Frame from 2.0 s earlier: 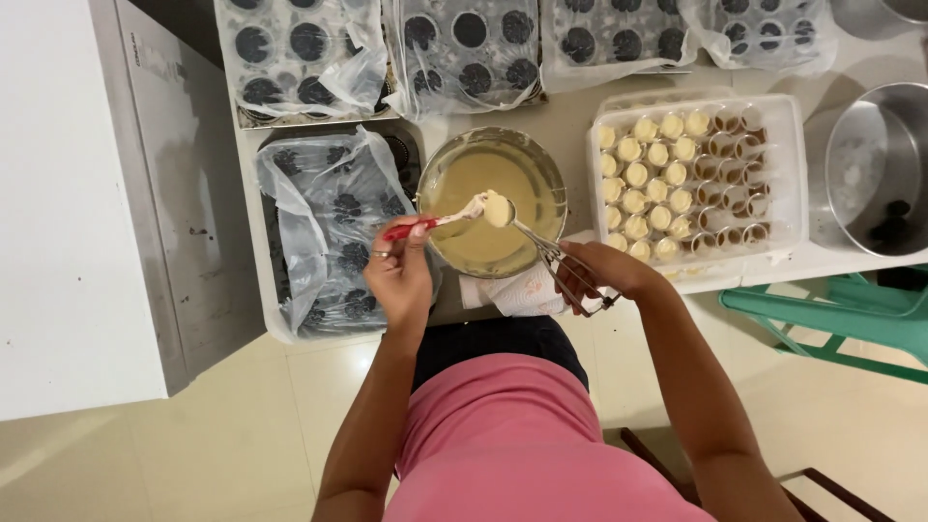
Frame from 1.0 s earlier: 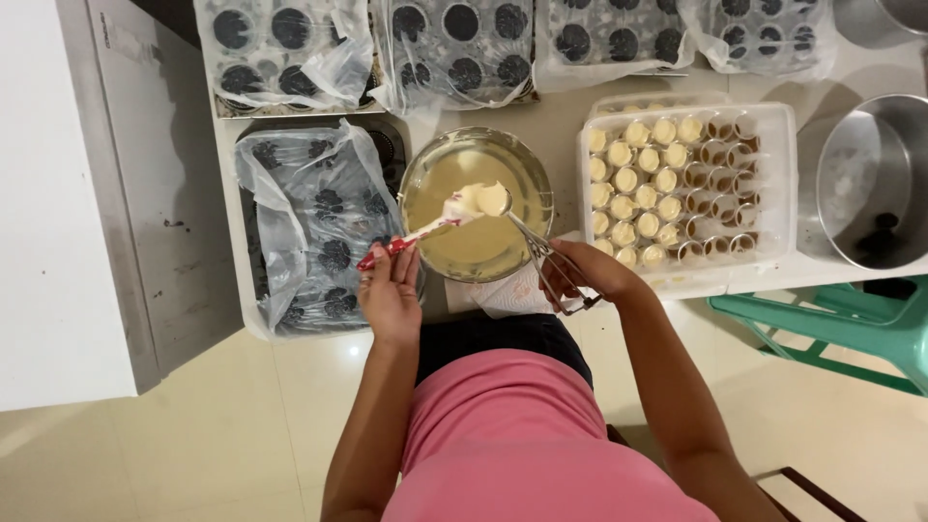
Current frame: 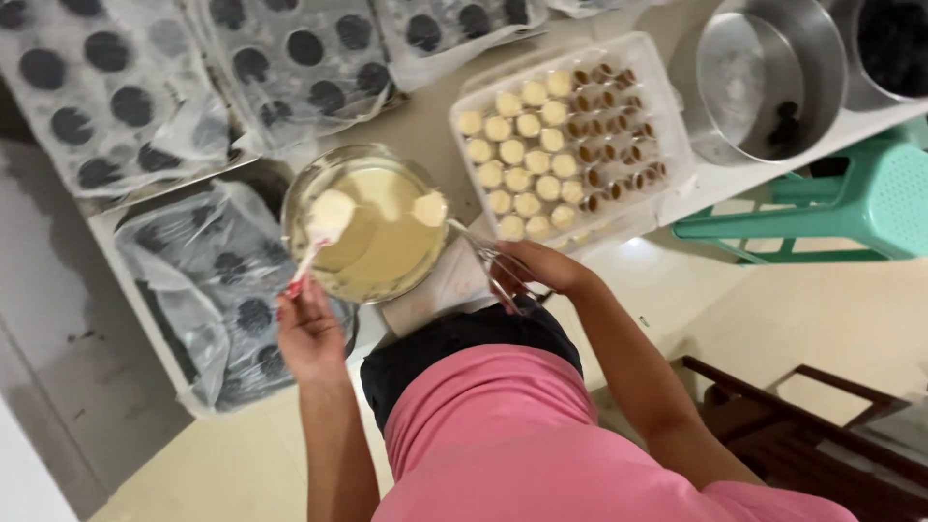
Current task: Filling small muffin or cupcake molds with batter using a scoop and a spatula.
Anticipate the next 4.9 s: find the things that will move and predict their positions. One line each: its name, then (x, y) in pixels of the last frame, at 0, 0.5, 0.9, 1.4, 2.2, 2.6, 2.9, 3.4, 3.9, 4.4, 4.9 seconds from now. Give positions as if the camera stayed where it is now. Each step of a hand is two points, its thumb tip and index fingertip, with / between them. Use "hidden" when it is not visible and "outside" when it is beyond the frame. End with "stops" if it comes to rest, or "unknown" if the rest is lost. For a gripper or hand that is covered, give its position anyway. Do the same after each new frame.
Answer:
red-handled spatula: (315, 249) (288, 239) (296, 244) (295, 248) (296, 248) (297, 249) (297, 250) (297, 251) (299, 248) (281, 265) (253, 285)
metal squeeze scoop: (476, 248) (645, 243) (631, 242) (632, 241) (631, 240) (631, 237) (630, 239) (630, 239) (639, 246) (555, 239) (360, 214)
left hand: (276, 302)/(288, 293) (260, 298)/(272, 285) (266, 299)/(277, 289) (265, 301)/(277, 292) (266, 301)/(276, 289) (266, 302)/(278, 291) (267, 303)/(278, 290) (267, 305)/(279, 290) (268, 302)/(278, 293) (250, 319)/(262, 307) (213, 339)/(214, 334)
right hand: (499, 243)/(496, 285) (668, 250)/(641, 279) (647, 253)/(648, 284) (646, 256)/(653, 276) (644, 257)/(654, 278) (644, 256)/(655, 276) (642, 257)/(654, 279) (644, 255)/(653, 275) (657, 253)/(640, 271) (576, 241)/(569, 289) (392, 218)/(403, 218)

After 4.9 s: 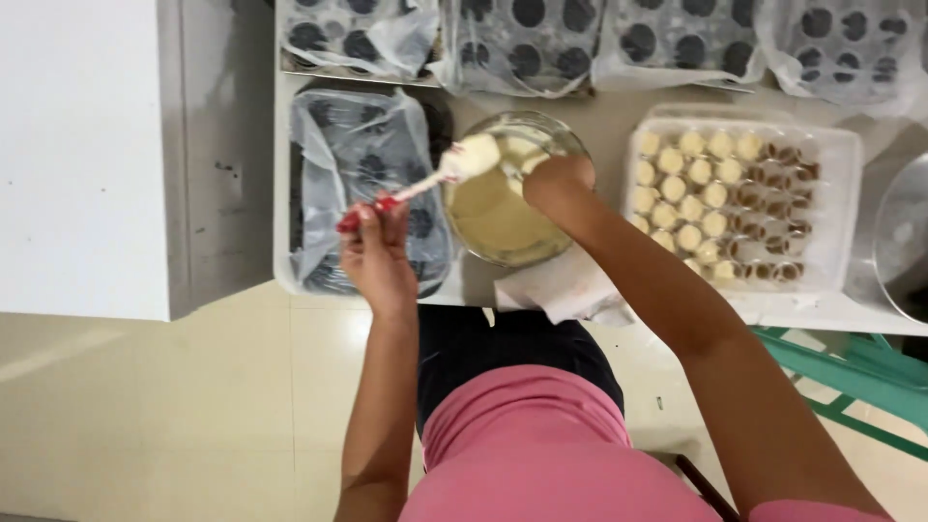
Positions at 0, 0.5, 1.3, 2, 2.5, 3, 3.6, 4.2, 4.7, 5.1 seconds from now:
red-handled spatula: (420, 186) (430, 193) (505, 217) (467, 206) (463, 206) (470, 200) (443, 188) stops
metal squeeze scoop: (519, 174) (541, 212) (584, 250) (569, 264) (575, 268) (593, 262) (786, 318) (795, 303) stops
left hand: (364, 214)/(366, 209) (371, 213)/(373, 204) (499, 229)/(501, 218) (413, 216)/(421, 212) (408, 223)/(421, 220) (417, 229)/(433, 227) (394, 224)/(409, 221) (397, 221)/(412, 218) stops
right hand: (547, 194)/(554, 198) (546, 198)/(563, 243) (607, 247)/(591, 296) (588, 258)/(582, 309) (593, 264)/(581, 309) (614, 263)/(586, 302) (805, 333)/(750, 349) (802, 323)/(777, 358) (798, 323)/(786, 352) (793, 323)/(787, 354)

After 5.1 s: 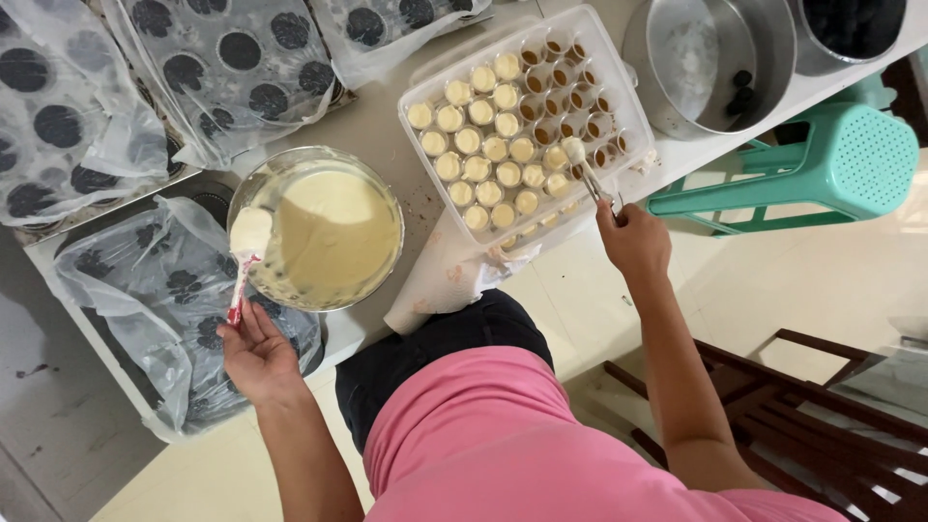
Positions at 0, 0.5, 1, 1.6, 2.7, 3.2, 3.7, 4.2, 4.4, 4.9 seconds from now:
red-handled spatula: (244, 270) (247, 267) (240, 278) (231, 281) (286, 284) (295, 282) (282, 271) (300, 267) (312, 264) (280, 271)
metal squeeze scoop: (596, 187) (609, 196) (566, 186) hidden (415, 217) (400, 241) (397, 263) (406, 256) (403, 258) (470, 233)
left hand: (216, 331)/(229, 318) (218, 329)/(231, 318) (212, 338)/(224, 326) (188, 339)/(193, 330) (270, 296)/(271, 291) (291, 291)/(288, 284) (242, 304)/(244, 296) (260, 310)/(268, 303) (272, 313)/(279, 304) (247, 329)/(260, 319)
right hand: (600, 205)/(617, 231) (623, 196)/(609, 232) (587, 187)/(553, 231) (360, 185)/(395, 198) (423, 203)/(466, 236) (414, 230)/(438, 274) (417, 254)/(428, 300) (424, 248)/(421, 290) (420, 248)/(418, 291) (495, 237)/(474, 285)

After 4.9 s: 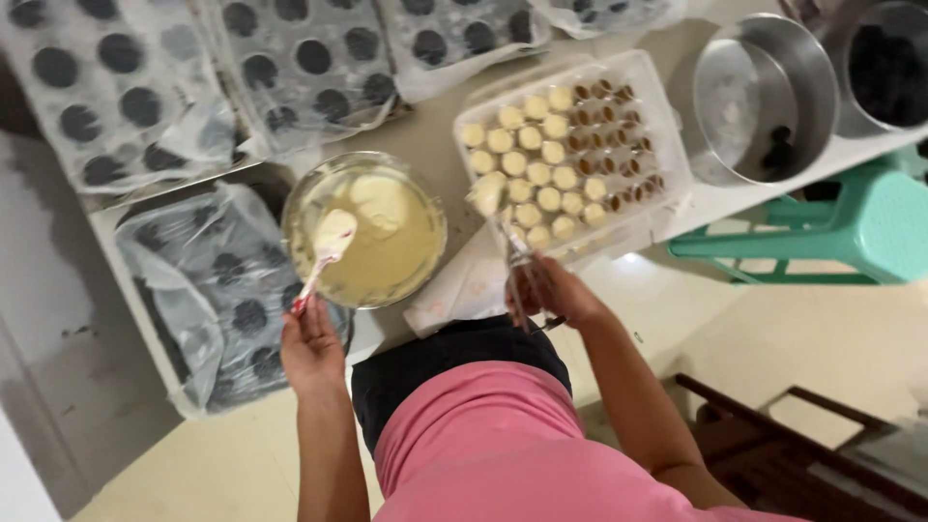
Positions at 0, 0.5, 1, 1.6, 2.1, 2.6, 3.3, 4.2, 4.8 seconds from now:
red-handled spatula: (319, 265) (305, 261) (305, 260) (305, 261) (305, 263) (304, 264) (303, 269) (305, 269) (289, 272)
metal squeeze scoop: (512, 246) (629, 202) (627, 197) (628, 197) (623, 197) (622, 194) (620, 195) (610, 189) (482, 230)
left hand: (281, 318)/(294, 309) (268, 314)/(283, 304) (268, 316)/(281, 305) (268, 318)/(284, 305) (267, 318)/(284, 302) (267, 317)/(281, 303) (264, 316)/(280, 304) (267, 317)/(277, 306) (245, 328)/(254, 314)
right hand: (536, 253)/(511, 298) (643, 216)/(633, 251) (637, 216)/(646, 239) (635, 214)/(643, 241) (632, 215)/(646, 238) (632, 213)/(642, 241) (631, 214)/(644, 236) (621, 205)/(637, 222) (512, 245)/(513, 252)

